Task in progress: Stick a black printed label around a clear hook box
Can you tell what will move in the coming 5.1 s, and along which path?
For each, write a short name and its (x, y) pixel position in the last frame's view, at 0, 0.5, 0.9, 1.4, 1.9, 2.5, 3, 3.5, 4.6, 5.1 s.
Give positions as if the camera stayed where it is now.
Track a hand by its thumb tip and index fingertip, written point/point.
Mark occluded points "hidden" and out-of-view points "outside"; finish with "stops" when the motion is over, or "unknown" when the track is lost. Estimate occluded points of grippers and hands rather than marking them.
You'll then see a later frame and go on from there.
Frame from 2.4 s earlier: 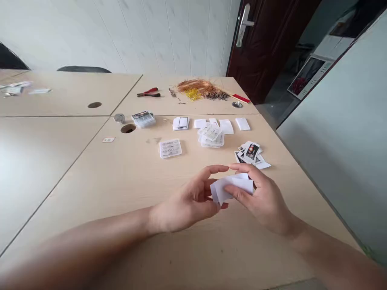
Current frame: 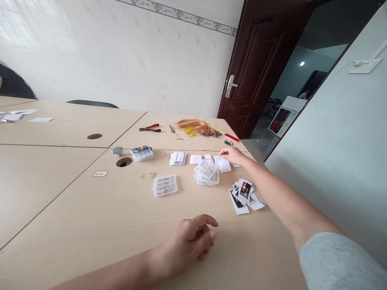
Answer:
clear hook box: (207, 169) (207, 169) (207, 169) (207, 169) (207, 171) (204, 173) (202, 179) hidden (187, 180) (189, 178)
left hand: (220, 230)/(216, 232) (219, 227)/(218, 232) (220, 224)/(217, 233) (218, 226)/(217, 235) (219, 227)/(216, 236) (218, 230)/(215, 237) (192, 192)/(190, 188) (191, 194)/(188, 186) (185, 187)/(185, 175) (192, 180)/(193, 171)
right hand: (215, 155)/(216, 153) (215, 158)/(218, 155) (212, 158)/(214, 155) (208, 156)/(210, 151) (203, 172)/(203, 164) (200, 178)/(198, 168) (202, 185)/(201, 175) unknown

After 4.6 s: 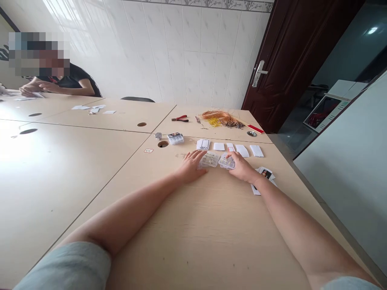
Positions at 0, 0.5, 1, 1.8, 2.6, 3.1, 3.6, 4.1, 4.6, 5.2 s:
left hand: (208, 165)/(208, 156) (214, 160)/(215, 153) (213, 165)/(215, 158) (212, 170)/(215, 160) (216, 165)/(219, 156) (217, 164)/(219, 157) (215, 161)/(215, 155) (217, 161)/(216, 156) (220, 163)/(219, 158) (220, 165)/(220, 160)
right hand: (220, 163)/(220, 156) (221, 167)/(219, 159) (221, 169)/(218, 161) (219, 172)/(215, 160) (219, 163)/(217, 155) (219, 164)/(218, 154) (221, 163)/(220, 156) (226, 161)/(225, 156) (222, 163)/(221, 157) (222, 165)/(222, 161)

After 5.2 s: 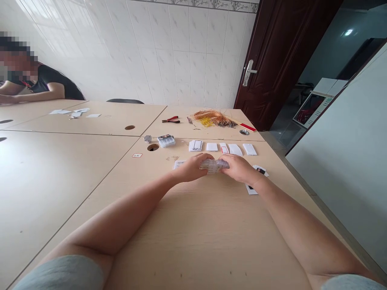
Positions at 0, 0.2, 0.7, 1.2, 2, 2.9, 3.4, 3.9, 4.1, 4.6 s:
clear hook box: (178, 164) (178, 164) (178, 164) (178, 164) (178, 164) (184, 167) (197, 190) (221, 199) (221, 202) (222, 203)
left hand: (213, 167)/(214, 161) (212, 167)/(213, 160) (212, 166)/(212, 160) (210, 164)/(209, 158) (205, 168)/(207, 159) (187, 172)/(190, 161) (195, 196)/(207, 168) (219, 207)/(223, 182) (221, 210)/(224, 185) (221, 205)/(224, 190)
right hand: (215, 167)/(215, 163) (217, 166)/(216, 159) (216, 166)/(213, 157) (216, 162)/(215, 154) (216, 172)/(214, 163) (214, 175)/(210, 163) (248, 157)/(247, 148) (251, 180)/(251, 175) (254, 180)/(255, 176) (254, 184)/(254, 179)

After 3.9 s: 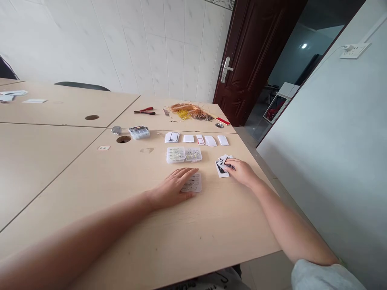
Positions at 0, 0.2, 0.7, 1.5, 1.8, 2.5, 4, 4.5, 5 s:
black printed labels on backing: (228, 164) (228, 164) (228, 166) (230, 161) (205, 157) (194, 162) (195, 163) (196, 158) (194, 159)
left hand: (193, 192)/(196, 170) (195, 193)/(198, 172) (194, 189)/(197, 177) (201, 182)/(202, 168) (203, 163)/(209, 160) (193, 163)/(193, 147) (188, 160)/(190, 141) (184, 154)/(184, 142) (184, 150)/(183, 144)
right hand: (222, 167)/(222, 163) (224, 167)/(225, 163) (224, 170)/(224, 166) (223, 161)/(225, 160) (201, 168)/(198, 170) (210, 152)/(207, 137) (206, 156)/(205, 144) (210, 155)/(211, 149) (208, 162)/(210, 152)

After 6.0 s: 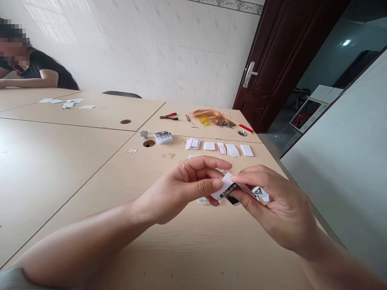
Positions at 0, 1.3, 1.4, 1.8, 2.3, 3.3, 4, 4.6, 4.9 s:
black printed labels on backing: (230, 191) (228, 189) (229, 190) (229, 195) (233, 199) (233, 201) (232, 196) (232, 201) (240, 197)
left hand: (227, 181)/(232, 169) (227, 179)/(227, 173) (227, 179)/(227, 173) (227, 179)/(228, 171) (226, 179)/(227, 171) (232, 181)/(226, 173) (226, 190)/(230, 188) (228, 204)/(237, 187) (226, 197)/(232, 189)
right hand: (234, 188)/(229, 187) (236, 186)/(232, 182) (237, 184)/(231, 180) (240, 184)/(231, 187) (238, 184)/(233, 184) (245, 187)/(237, 191) (241, 187)/(234, 187) (241, 191)/(234, 195) (240, 191)/(239, 181)

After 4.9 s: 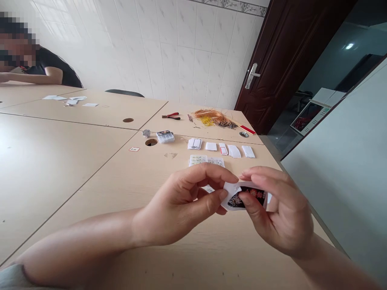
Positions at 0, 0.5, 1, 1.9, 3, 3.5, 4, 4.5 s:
black printed labels on backing: (245, 197) (242, 196) (235, 197) (244, 201) (246, 188) (247, 183) (242, 175) (231, 190)
left hand: (230, 197)/(237, 189) (231, 189)/(232, 186) (218, 185)/(227, 195) (236, 205)/(235, 171) (231, 188)/(233, 165) (232, 210)/(235, 170) (229, 198)/(231, 162) (226, 200)/(246, 161)
right hand: (244, 192)/(245, 182) (244, 195)/(245, 179) (239, 196)/(238, 185) (251, 181)/(256, 184) (251, 177)/(258, 170) (253, 172)/(261, 166) (243, 191)/(241, 194) (239, 200)/(234, 206)

